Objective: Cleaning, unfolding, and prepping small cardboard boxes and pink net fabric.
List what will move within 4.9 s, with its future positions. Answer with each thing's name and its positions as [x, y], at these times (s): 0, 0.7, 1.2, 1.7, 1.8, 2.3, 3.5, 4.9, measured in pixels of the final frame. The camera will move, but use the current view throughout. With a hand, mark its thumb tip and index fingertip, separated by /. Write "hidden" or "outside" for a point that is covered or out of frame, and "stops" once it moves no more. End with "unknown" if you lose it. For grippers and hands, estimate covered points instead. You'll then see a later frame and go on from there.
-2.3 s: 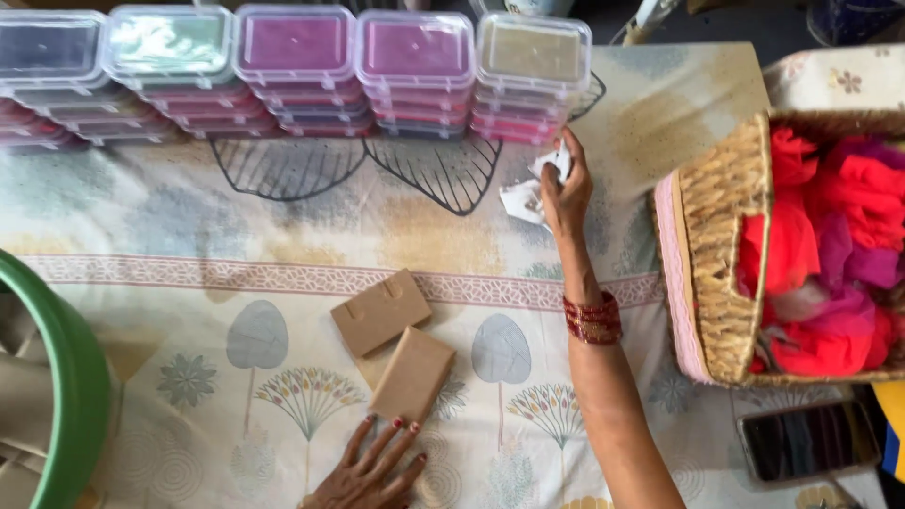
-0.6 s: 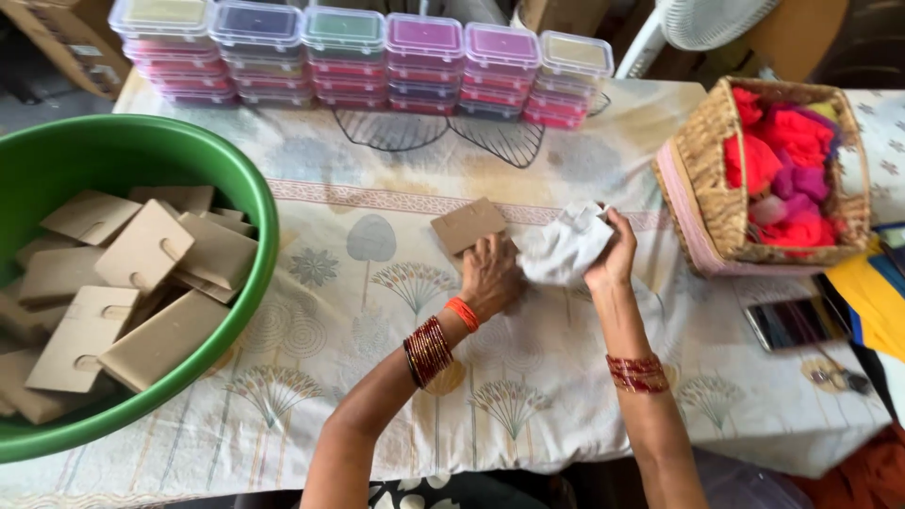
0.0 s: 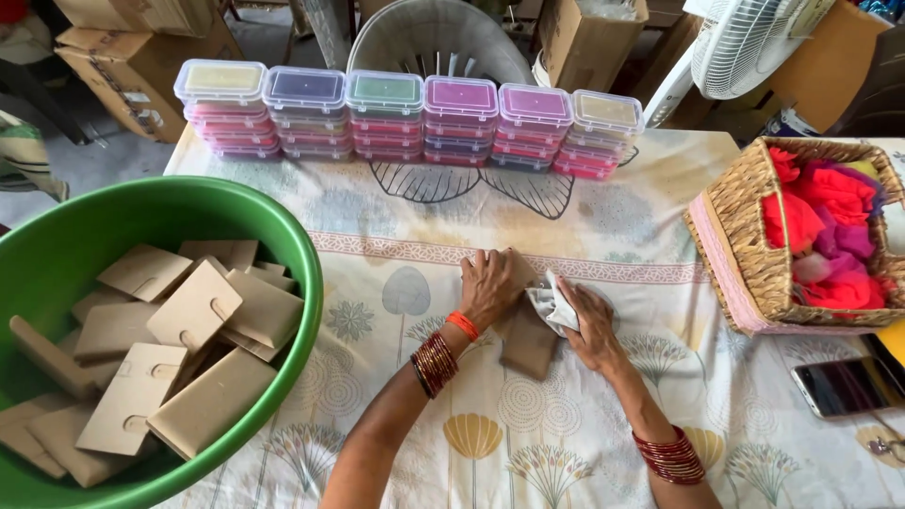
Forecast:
white wiping cloth: [553, 304] [512, 297] [490, 309] [479, 305] [489, 286] [512, 276] [492, 304] [535, 284]
small flat cardboard box: [512, 276] [518, 286] [499, 282] [498, 277] [504, 283] hidden [512, 288] [508, 302]
left hand: [525, 287]/[506, 246] [495, 277]/[530, 284] [473, 284]/[508, 279] [457, 282]/[498, 273] [461, 280]/[507, 276] [479, 284]/[513, 273] [476, 289]/[511, 284] [494, 290]/[487, 266]
right hand: [556, 326]/[560, 281] [525, 320]/[521, 293] [487, 331]/[489, 295] [479, 321]/[490, 280] [479, 307]/[474, 270] [500, 297]/[515, 258] [484, 325]/[497, 283] [532, 300]/[543, 267]

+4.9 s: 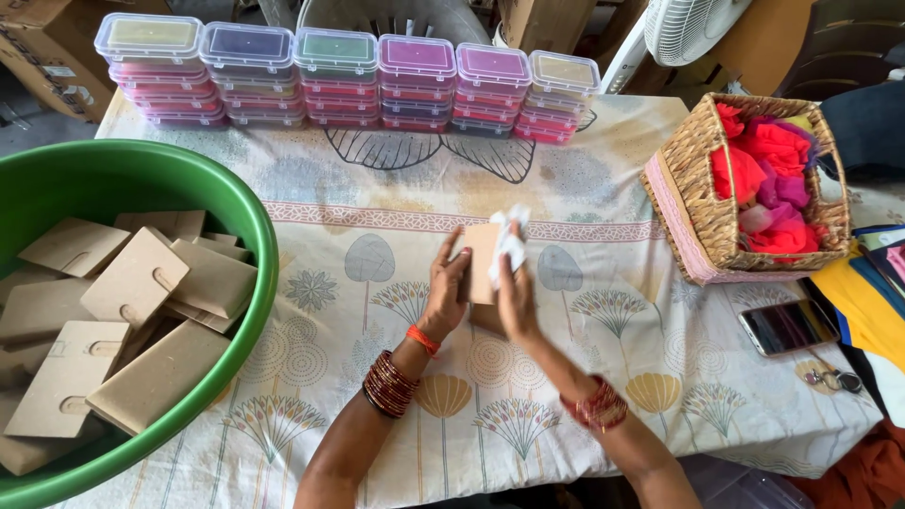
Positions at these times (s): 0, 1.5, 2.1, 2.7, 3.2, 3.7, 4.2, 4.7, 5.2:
white wiping cloth: [508, 243] [464, 266] [462, 256] [502, 201] [503, 210] [497, 221] [469, 240] [460, 252] [463, 265]
small flat cardboard box: [481, 263] [480, 248] [493, 248] [488, 273] [481, 269] [473, 269] [486, 254] [482, 248] [476, 240]
left hand: [467, 253]/[459, 230] [450, 255]/[480, 254] [460, 259]/[490, 255] [469, 253]/[499, 252] [459, 254]/[490, 250] [455, 253]/[489, 251] [450, 259]/[479, 250] [445, 263]/[473, 251] [441, 248]/[476, 242]
right hand: [505, 259]/[514, 227] [456, 280]/[462, 246] [455, 279]/[458, 242] [486, 227]/[495, 192] [487, 232]/[500, 198] [479, 245]/[487, 217] [450, 267]/[462, 230] [447, 280]/[453, 242] [456, 287]/[459, 250]

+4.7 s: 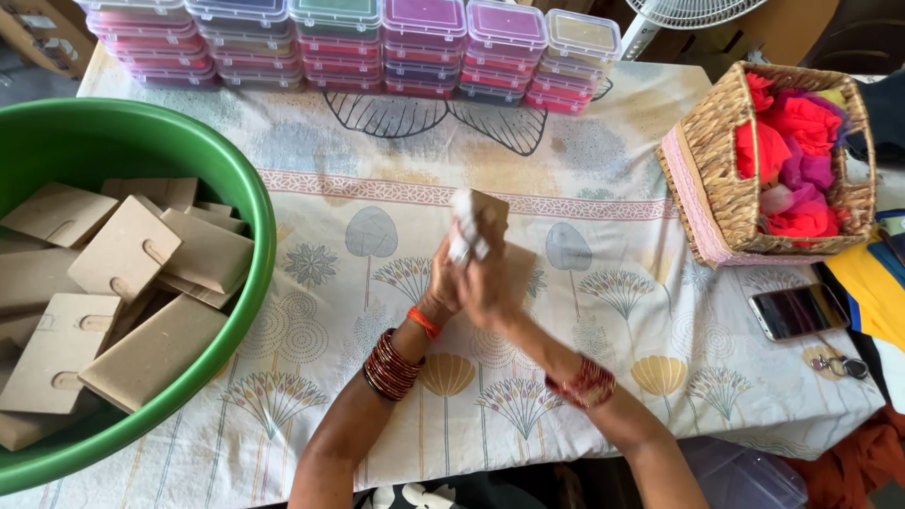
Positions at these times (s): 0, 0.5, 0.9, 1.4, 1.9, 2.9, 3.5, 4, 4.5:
white wiping cloth: [467, 228] [469, 241] [540, 201] [539, 224] [539, 224] [518, 220] [481, 253] [459, 264] [451, 265]
small flat cardboard box: [489, 223] [484, 216] [490, 228] [430, 216] [412, 229] stops
small flat cardboard box: [516, 273] [516, 273] [516, 273] [516, 273] [518, 258] [489, 270] [484, 265] [483, 246] [476, 241]
left hand: [449, 238]/[479, 227] [446, 223]/[483, 217] [471, 225]/[482, 216] [447, 224]/[429, 195] [517, 264]/[494, 221] [469, 251]/[494, 248] [455, 255]/[482, 248] [453, 254]/[477, 246] [444, 251]/[476, 242]
right hand: [452, 256]/[459, 217] [461, 264]/[465, 225] [542, 205]/[546, 183] [570, 206]/[550, 197] [571, 212]/[554, 194] [496, 246]/[503, 211] [473, 267]/[480, 231] [451, 283]/[461, 243] [443, 287]/[445, 246]

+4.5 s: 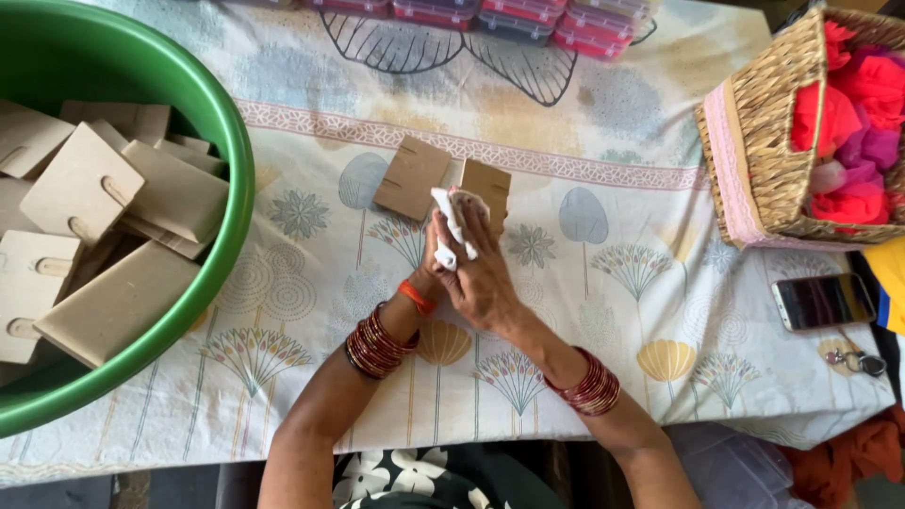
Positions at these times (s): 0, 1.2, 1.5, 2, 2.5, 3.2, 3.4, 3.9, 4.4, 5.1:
white wiping cloth: [454, 226] [544, 186] [500, 199] [510, 191] [522, 181] [484, 211] [479, 211] [480, 219] [485, 205] [531, 204]
small flat cardboard box: [484, 201] [501, 234] [512, 225] [487, 246] [490, 238] [506, 216] [512, 212] [512, 215] [504, 207] [501, 232]
left hand: [447, 207]/[482, 199] [479, 208]/[512, 217] [469, 213]/[501, 209] [468, 210]/[501, 212] [468, 207]/[504, 213] [454, 206]/[490, 201] [461, 207]/[500, 207] [455, 210]/[490, 204] [464, 226]/[453, 200] [469, 214]/[469, 181]
right hand: [443, 250]/[448, 204] [513, 210]/[536, 170] [474, 232]/[480, 193] [477, 228]/[492, 182] [485, 214]/[501, 171] [473, 230]/[490, 189] [456, 250]/[460, 206] [456, 250]/[459, 206] [454, 244]/[464, 199] [552, 213]/[537, 183]

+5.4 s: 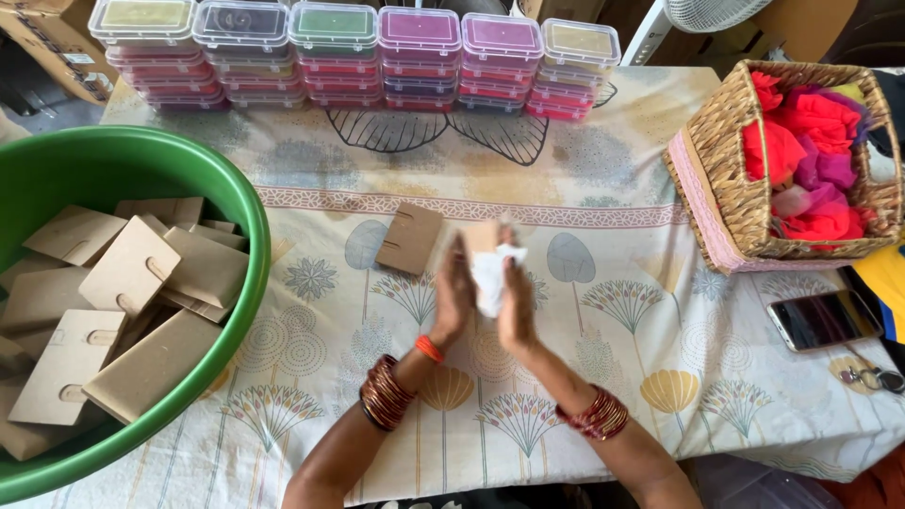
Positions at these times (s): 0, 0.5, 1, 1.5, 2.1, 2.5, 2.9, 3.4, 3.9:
white wiping cloth: [493, 276] [505, 273] [494, 269] [500, 262] [535, 261] [487, 253] [487, 253] [481, 257] [494, 251]
small flat cardboard box: [484, 252] [502, 259] [494, 269] [503, 284] [513, 303] [503, 287] [492, 271] [478, 251] [486, 246]
left hand: [447, 250]/[466, 233] [489, 271]/[490, 252] [478, 272]/[499, 256] [482, 269]/[509, 264] [501, 277]/[524, 274] [477, 278]/[501, 261] [475, 267]/[501, 259] [466, 262]/[497, 249] [467, 254]/[501, 252]
right hand: [507, 271]/[500, 236] [519, 266]/[518, 239] [492, 268]/[509, 230] [497, 249]/[522, 206] [533, 234]/[550, 207] [479, 272]/[507, 225] [482, 266]/[501, 228] [481, 267]/[489, 239] [485, 264]/[506, 230]

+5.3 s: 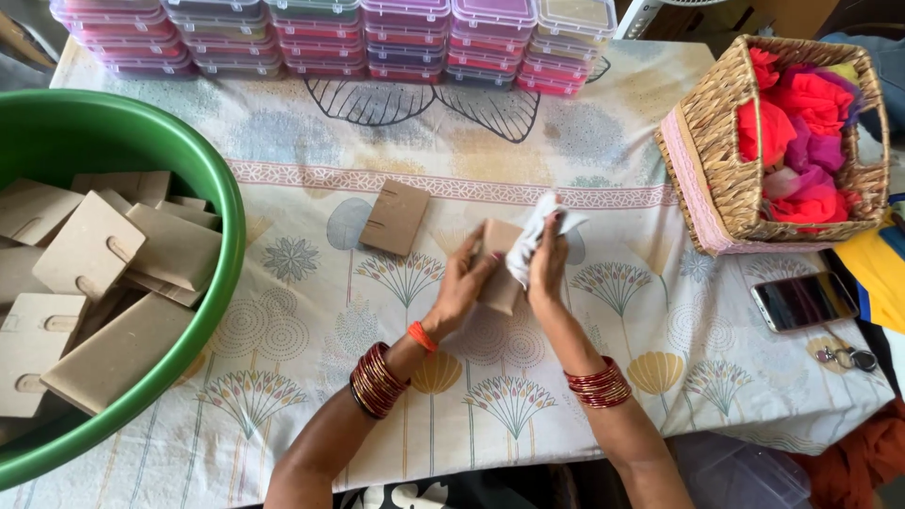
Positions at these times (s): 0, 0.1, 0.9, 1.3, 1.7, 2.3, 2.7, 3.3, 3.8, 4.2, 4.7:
white wiping cloth: [537, 236] [515, 243] [513, 247] [474, 252] [458, 259] [480, 246] [462, 251] [471, 233] [500, 249] [512, 254] [542, 232]
small flat cardboard box: [499, 264] [484, 248] [501, 244] [494, 239] [486, 234] [500, 238] [483, 234] [495, 239] [472, 236] [453, 224] [499, 245]
left hand: [491, 257]/[479, 223] [478, 244]/[462, 214] [479, 255]/[508, 257] [463, 249]/[488, 233] [459, 255]/[478, 235] [464, 247]/[486, 236] [453, 246]/[482, 237] [448, 247]/[476, 242] [465, 240]/[455, 218] [447, 229]/[418, 203] [419, 234]/[372, 189]
right hand: [555, 218]/[530, 234] [537, 226]/[512, 235] [504, 247]/[512, 226] [477, 246]/[498, 203] [454, 264]/[477, 217] [481, 245]/[496, 205] [456, 264]/[479, 216] [461, 255]/[472, 213] [512, 224]/[484, 225] [529, 226]/[512, 224] [573, 218]/[563, 209]

